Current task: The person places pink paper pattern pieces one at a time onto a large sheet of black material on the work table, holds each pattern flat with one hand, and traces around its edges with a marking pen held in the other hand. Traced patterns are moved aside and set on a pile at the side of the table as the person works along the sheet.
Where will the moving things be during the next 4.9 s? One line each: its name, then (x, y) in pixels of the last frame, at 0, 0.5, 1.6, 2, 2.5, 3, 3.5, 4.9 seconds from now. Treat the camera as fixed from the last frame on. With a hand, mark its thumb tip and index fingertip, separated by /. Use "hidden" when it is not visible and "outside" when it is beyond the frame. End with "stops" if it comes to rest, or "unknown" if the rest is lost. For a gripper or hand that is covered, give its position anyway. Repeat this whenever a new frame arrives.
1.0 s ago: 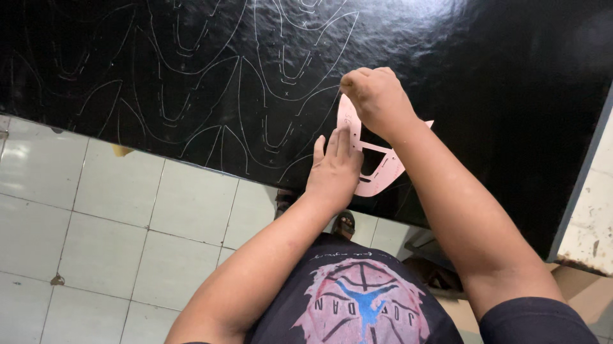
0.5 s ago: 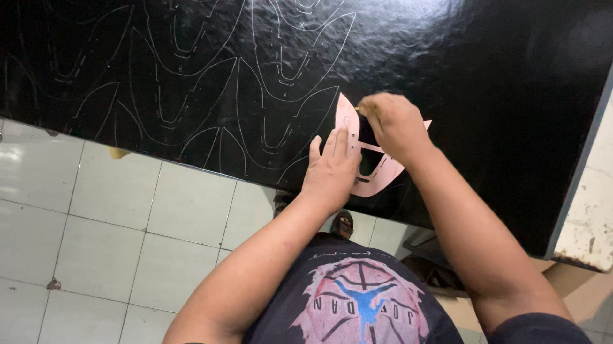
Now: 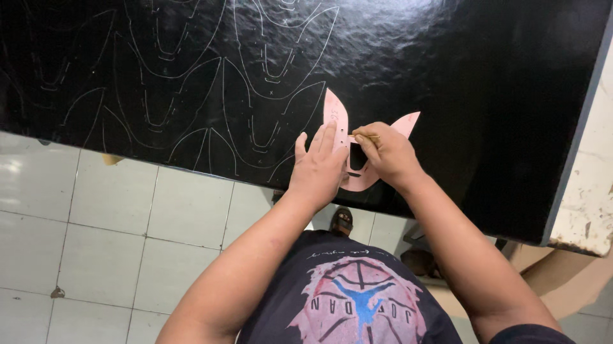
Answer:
small yellowish marking pen: (369, 137) (369, 141) (370, 170) (387, 148) (364, 166) (397, 141) (396, 139) (394, 169)
left hand: (343, 168)/(343, 154) (348, 171)/(344, 157) (347, 177)/(346, 157) (349, 178)/(347, 157) (349, 173)/(349, 155) (351, 162)/(372, 138) (356, 165)/(376, 140) (355, 157)/(373, 132)
right hand: (358, 139)/(356, 133) (365, 141)/(365, 138) (370, 173)/(369, 170) (383, 149)/(385, 146) (364, 169)/(361, 165) (397, 139)/(393, 139) (392, 141)/(393, 139) (396, 173)/(394, 167)

